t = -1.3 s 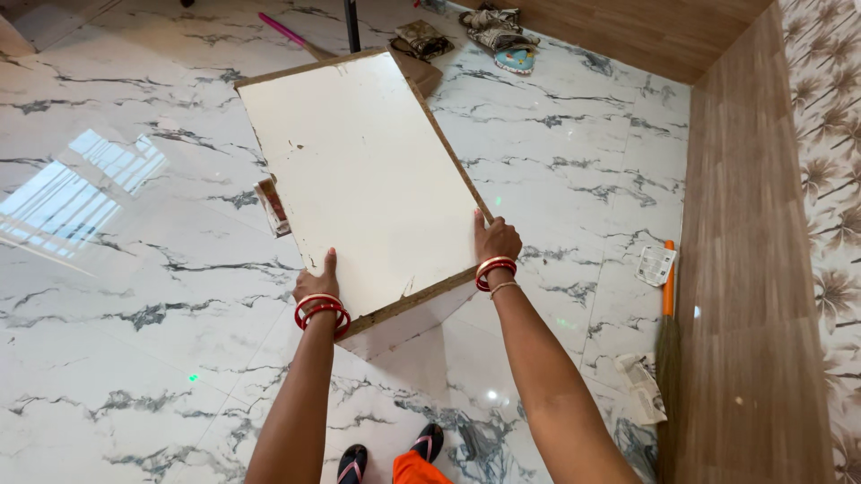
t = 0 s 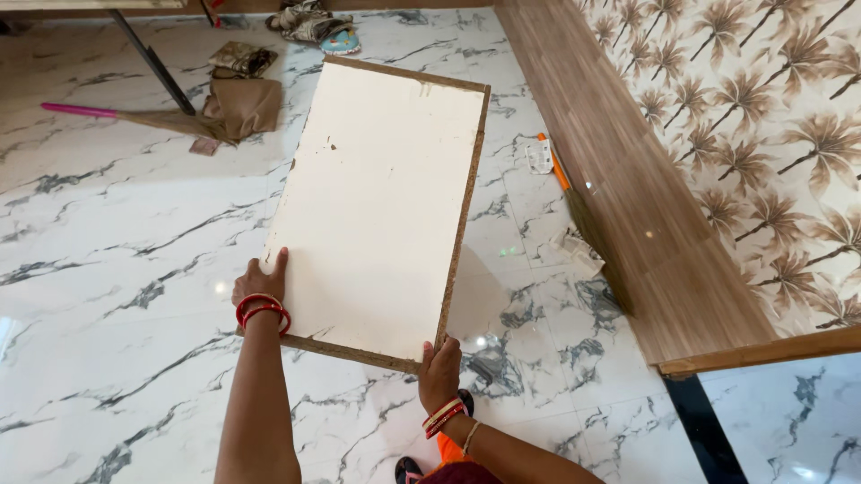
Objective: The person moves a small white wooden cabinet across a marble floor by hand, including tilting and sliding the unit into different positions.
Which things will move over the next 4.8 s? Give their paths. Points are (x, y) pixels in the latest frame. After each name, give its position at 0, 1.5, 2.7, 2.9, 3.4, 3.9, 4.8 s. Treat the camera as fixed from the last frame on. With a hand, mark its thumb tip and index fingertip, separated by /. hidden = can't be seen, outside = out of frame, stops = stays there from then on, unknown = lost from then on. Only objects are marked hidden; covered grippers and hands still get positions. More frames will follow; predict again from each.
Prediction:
small white wooden cabinet: (381, 215) (418, 194) (462, 182) (461, 209) (453, 196) (458, 207) (444, 187)
left hand: (287, 250)/(266, 274) (362, 272)/(362, 286) (433, 244)/(426, 265) (422, 257)/(425, 272) (411, 236)/(418, 254) (396, 216)/(393, 233) (399, 247)/(389, 255)
right hand: (425, 342)/(441, 341) (555, 251)/(540, 247) (638, 471)/(646, 436) (616, 466)/(628, 438) outside/(691, 483) outside (536, 197)/(547, 210)

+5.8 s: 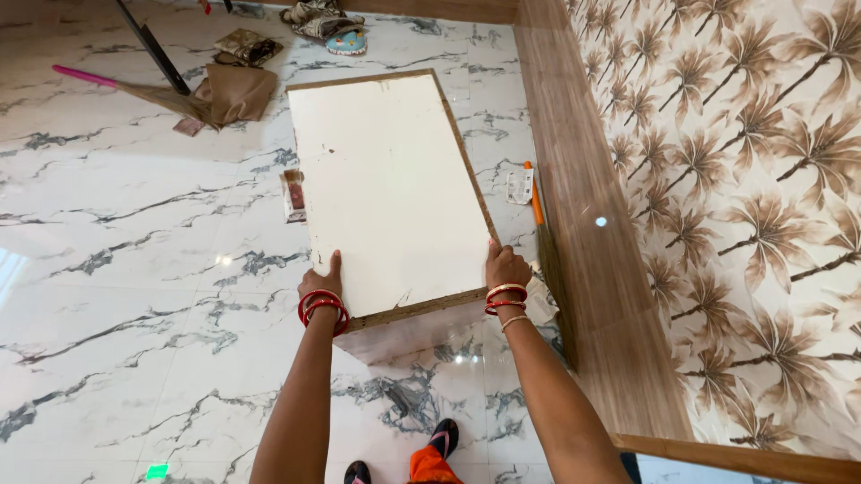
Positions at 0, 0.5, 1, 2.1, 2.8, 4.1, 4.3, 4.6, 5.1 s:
small white wooden cabinet: (390, 204) (440, 198) (454, 215) (464, 201) (437, 223) (446, 249) (435, 246) (440, 251) (450, 252)
left hand: (340, 251)/(320, 279) (369, 225)/(346, 246) (384, 212)/(355, 224) (387, 209)/(361, 226) (369, 258)/(363, 279) (375, 279)/(363, 300) (375, 279)/(358, 306) (381, 279)/(360, 303) (384, 285)/(363, 307)
right hand: (492, 239)/(502, 256) (511, 278)/(517, 297) (512, 299)/(515, 309) (514, 284)/(513, 278) (532, 302)/(523, 302) (539, 285)/(542, 296) (527, 283)/(535, 305) (530, 284)/(538, 309) (538, 304)/(547, 329)

